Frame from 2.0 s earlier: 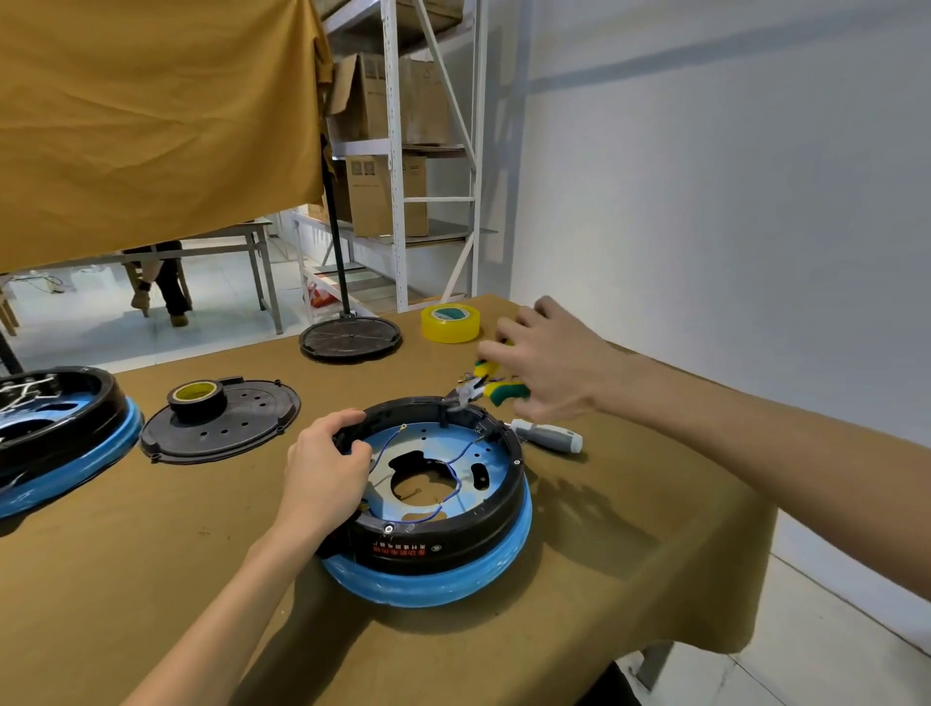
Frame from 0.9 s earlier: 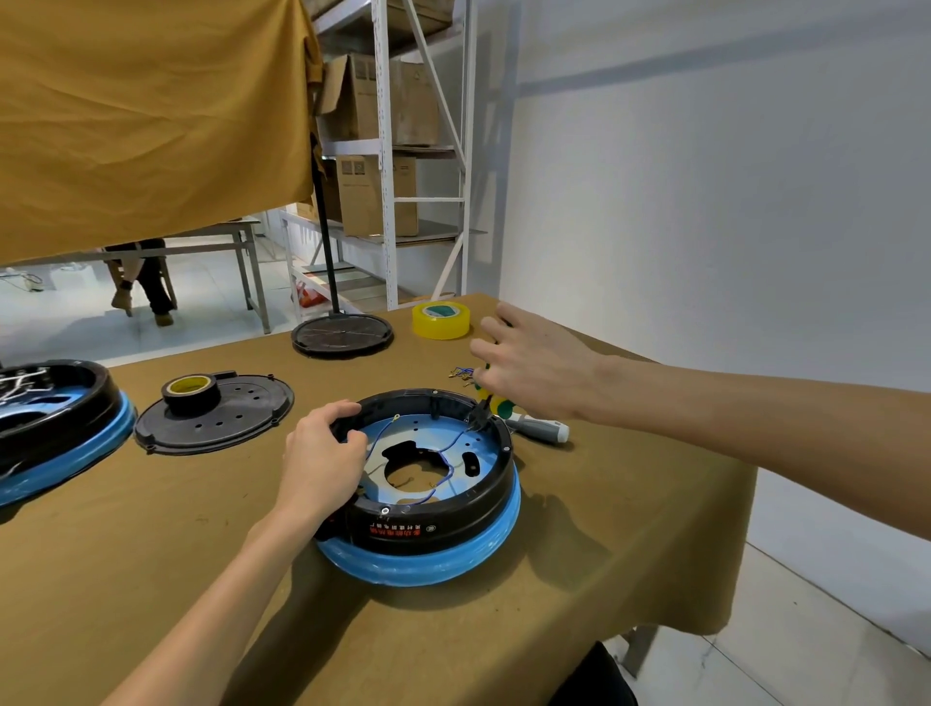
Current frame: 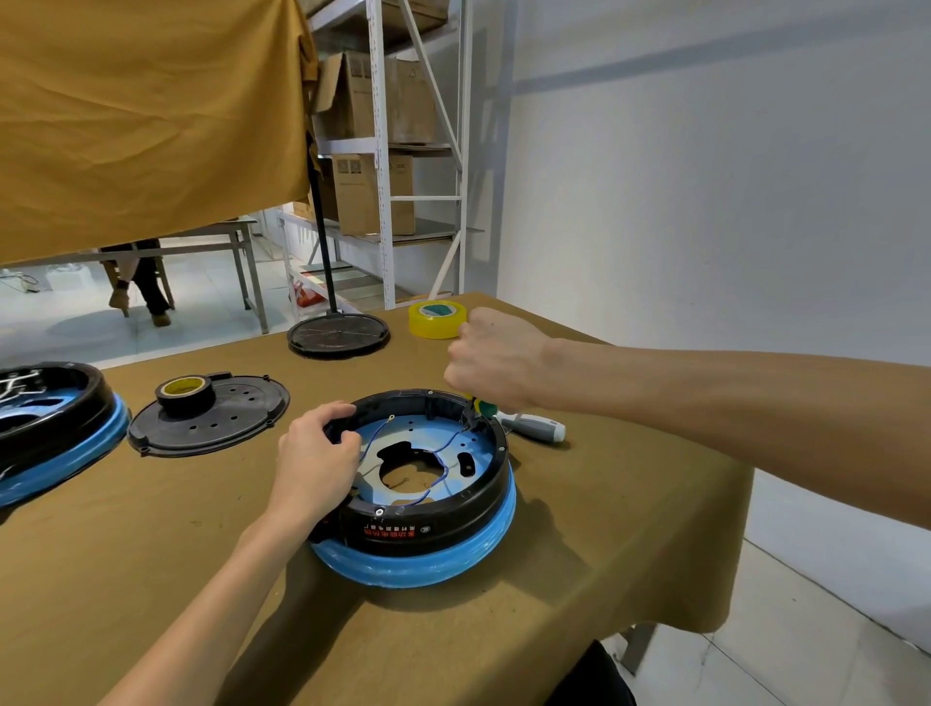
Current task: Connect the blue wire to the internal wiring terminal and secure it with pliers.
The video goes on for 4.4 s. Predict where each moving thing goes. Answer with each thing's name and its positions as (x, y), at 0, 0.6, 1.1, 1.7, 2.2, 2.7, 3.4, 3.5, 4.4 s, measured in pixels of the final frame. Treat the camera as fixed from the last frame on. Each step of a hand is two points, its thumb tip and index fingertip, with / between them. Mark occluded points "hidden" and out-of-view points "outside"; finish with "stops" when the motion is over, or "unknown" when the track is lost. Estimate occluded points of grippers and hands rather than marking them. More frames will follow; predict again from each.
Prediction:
round black and blue housing with blue wiring: (413, 485) (419, 502) (408, 518) (408, 517) (399, 536) stops
yellow and green pliers: (482, 403) (422, 430) (400, 422) (384, 419) (414, 414) (414, 430) (416, 440) stops
left hand: (345, 429)/(352, 400) (335, 444)/(342, 426) (329, 446)/(341, 425) (325, 440)/(337, 430) (325, 444)/(344, 436) (324, 446)/(341, 434) (322, 447)/(333, 437) stops
right hand: (483, 363)/(491, 379) (434, 452)/(412, 408) (397, 451)/(400, 411) (386, 439)/(386, 414) (388, 445)/(410, 420) (382, 460)/(416, 438) (375, 462)/(416, 464) (378, 467)/(418, 466) (387, 474)/(415, 472)

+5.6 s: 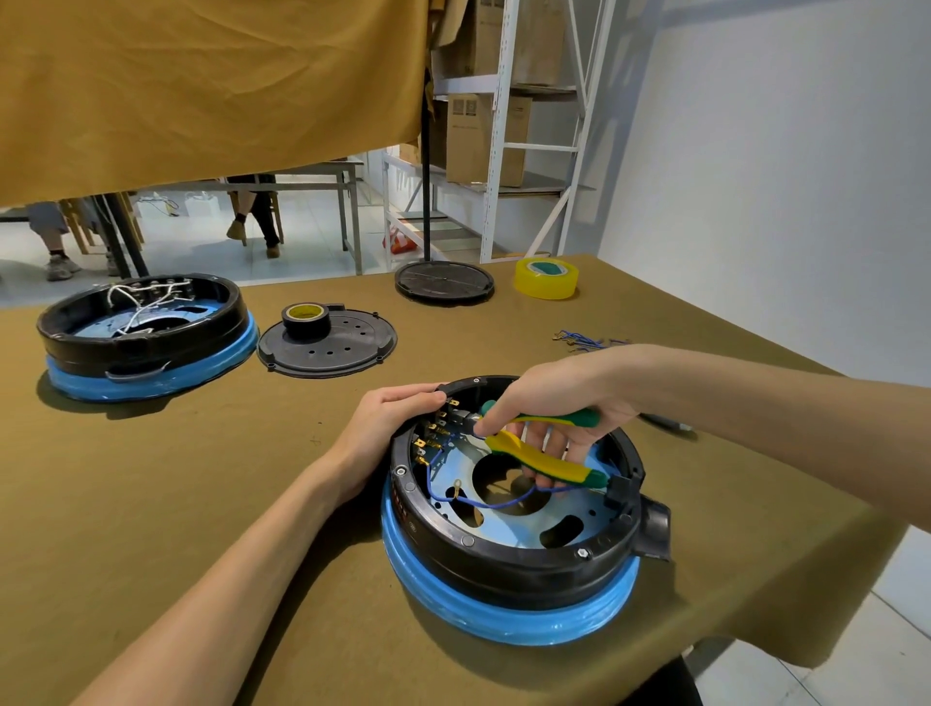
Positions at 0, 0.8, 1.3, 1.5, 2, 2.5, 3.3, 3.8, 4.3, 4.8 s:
yellow and green pliers: (525, 434) (544, 435) (536, 432) (531, 439) (524, 448) (524, 454) (630, 344) (648, 377) stops
short blue wire with ring terminal: hidden hidden hidden hidden hidden hidden hidden hidden (588, 348) (562, 313)
right hand: (478, 436)/(510, 451) (483, 435)/(526, 462) (483, 436)/(523, 461) (479, 439)/(512, 460) (475, 436)/(512, 458) (471, 436)/(510, 459) (558, 358)/(599, 378) (569, 342)/(591, 354) (591, 356)/(591, 355) (572, 318)/(567, 326)

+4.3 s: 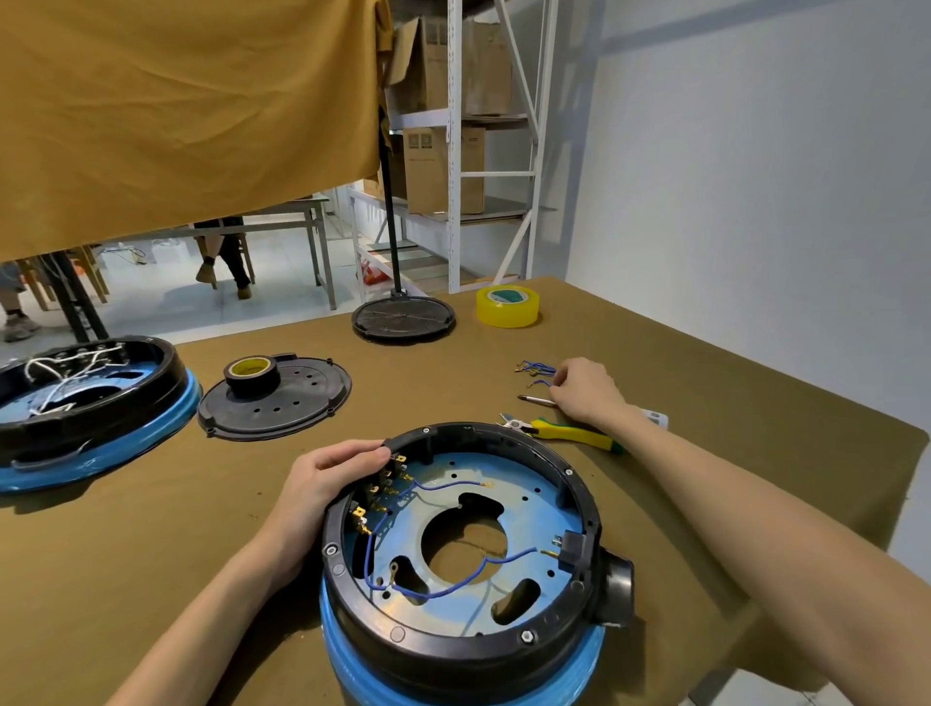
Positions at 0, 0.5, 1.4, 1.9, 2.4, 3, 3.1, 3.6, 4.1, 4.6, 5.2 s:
round black and blue housing with blue wiring: (464, 568) (463, 569) (464, 573) (464, 573) (465, 568) (432, 577) (429, 581) stops
short blue wire with ring terminal: (550, 378) (516, 348) (401, 405) (440, 451) (467, 480) (498, 511) (497, 508) (491, 499) (494, 504) (497, 504) (482, 501)
left hand: (392, 452)/(399, 441) (388, 450)/(398, 441) (422, 412)/(430, 418) (431, 460)/(466, 436) (467, 475)/(480, 472) (501, 499)/(504, 508) (499, 503)/(506, 507) (493, 493)/(507, 499) (498, 499)/(508, 507) (501, 499)/(512, 505) (485, 491)/(502, 501)
right hand: (554, 387)/(555, 385) (526, 352)/(523, 361) (452, 428)/(435, 416) (480, 441)/(472, 431) (517, 421)/(514, 427) (459, 421)/(436, 426) (454, 420)/(430, 429) (475, 396)/(455, 419) (493, 405)/(469, 450) (489, 423)/(491, 459) (488, 425)/(497, 461)

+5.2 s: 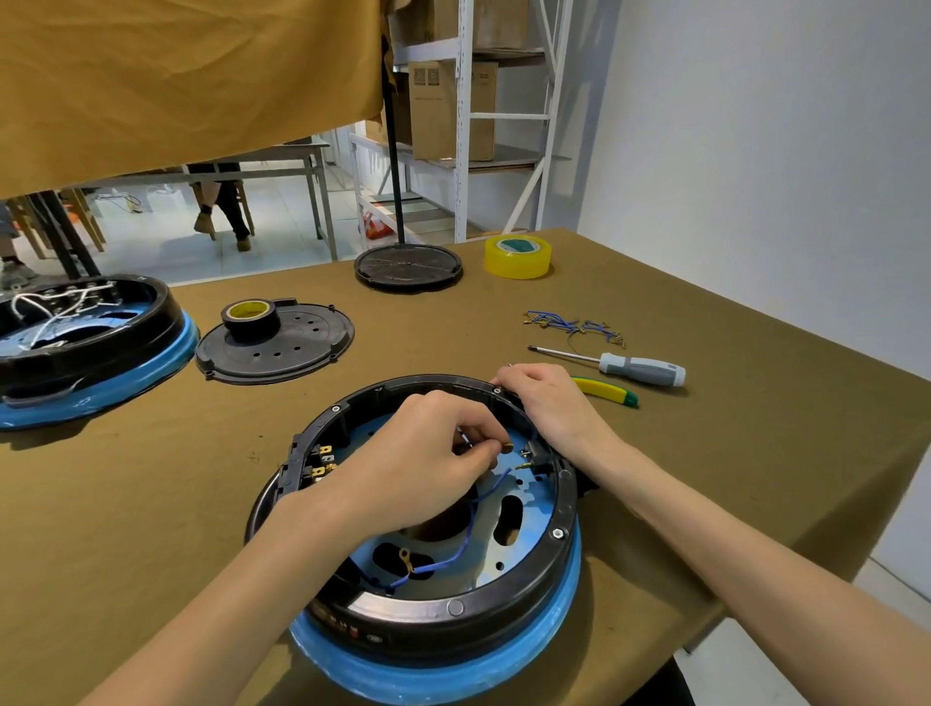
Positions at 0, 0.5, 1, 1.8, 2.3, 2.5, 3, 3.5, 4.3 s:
yellow and green pliers: (595, 389) (595, 389) (595, 389) (595, 389) (595, 389) (595, 389) (595, 389) (595, 389) (554, 404)
left hand: (494, 437)/(512, 447) (504, 440)/(519, 450) (486, 426)/(505, 431) (502, 447)/(525, 450) (516, 449)/(524, 451) (515, 448)/(513, 450) (514, 449)/(518, 452) stops
right hand: (498, 372)/(506, 409) (498, 372)/(509, 410) (497, 362)/(499, 401) (502, 370)/(514, 409) (503, 372)/(515, 413) (504, 373)/(515, 408) (505, 371)/(514, 411) (503, 374)/(519, 408) (539, 373)/(568, 374)

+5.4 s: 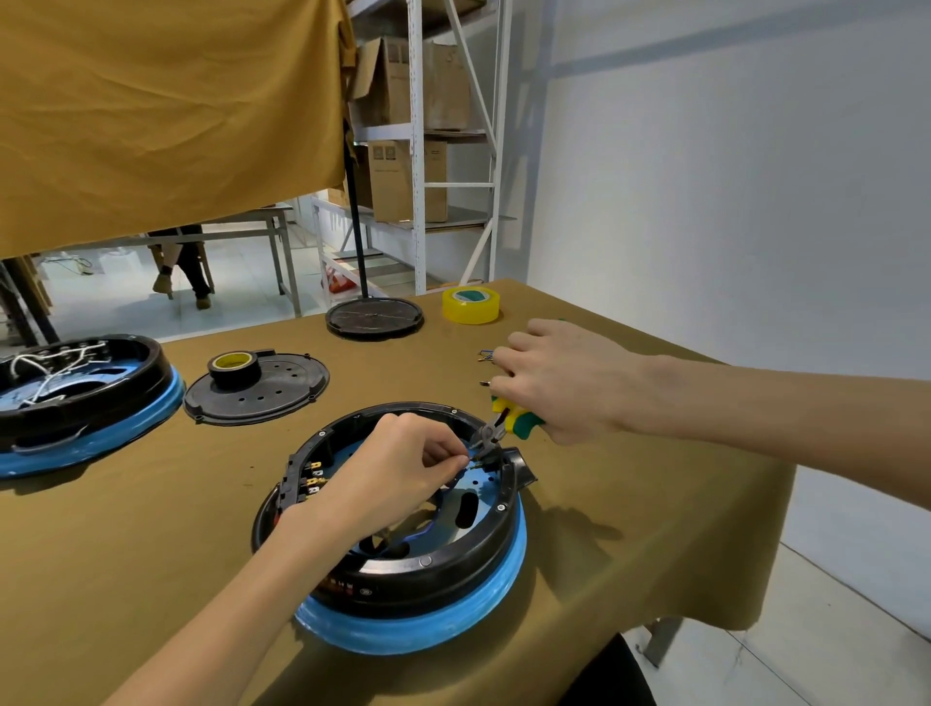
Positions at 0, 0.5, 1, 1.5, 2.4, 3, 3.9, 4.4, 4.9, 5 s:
round black and blue housing with blue wiring: (404, 520) (404, 520) (404, 520) (404, 520) (405, 522) (420, 500) stops
yellow and green pliers: (514, 413) (499, 417) (496, 418) (494, 416) (523, 415) stops
branched blue wire with several brass connectors: hidden hidden hidden hidden (510, 359) (503, 356) (441, 331) (418, 368) (400, 395) (407, 400)
left hand: (463, 456)/(471, 456) (463, 457)/(474, 457) (463, 458)/(472, 457) (462, 458)/(473, 455) (344, 425)/(349, 403) (361, 408)/(378, 392) (376, 375)/(382, 354) (373, 340)/(392, 351) (376, 384)/(383, 377) (387, 396)/(395, 388)
right hand: (530, 413)/(505, 387) (520, 398)/(516, 386) (519, 401)/(516, 387) (518, 398)/(516, 384) (489, 421)/(522, 412) (508, 368)/(515, 360) (480, 306)/(479, 308) (447, 357)/(446, 365) (433, 348)/(421, 355) (432, 350)/(418, 348)

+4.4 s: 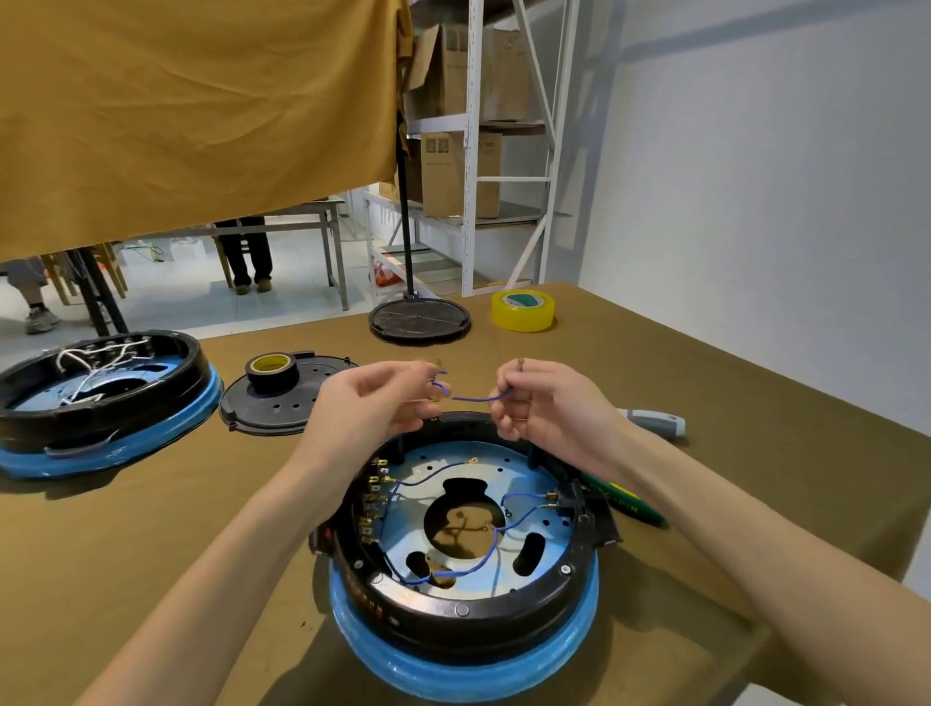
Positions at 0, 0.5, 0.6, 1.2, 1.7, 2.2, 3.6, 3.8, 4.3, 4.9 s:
branched blue wire with several brass connectors: (468, 397) (446, 429) (454, 436) (456, 443) (483, 386) (490, 408) (490, 408) (490, 408) (490, 408) hidden
single blue wire with brass tip: hidden hidden hidden hidden hidden (535, 382) (554, 392) (552, 390) (521, 387) (470, 420)
left hand: (417, 360)/(438, 372) (419, 411)/(426, 402) (430, 426)/(440, 417) (443, 425)/(454, 415) (413, 423)/(423, 393) (406, 420)/(421, 404) (406, 422)/(420, 404) (407, 423)/(421, 405) (428, 397)/(440, 379) (466, 391)/(473, 374)
right hand: (501, 381)/(501, 392) (486, 370)/(471, 378) (484, 372)/(468, 368) (465, 390)/(455, 401) (498, 370)/(495, 373) (528, 394)/(545, 397) (541, 377)/(537, 383) (547, 390)/(547, 398) (506, 368)/(502, 372) (482, 408)/(474, 406)

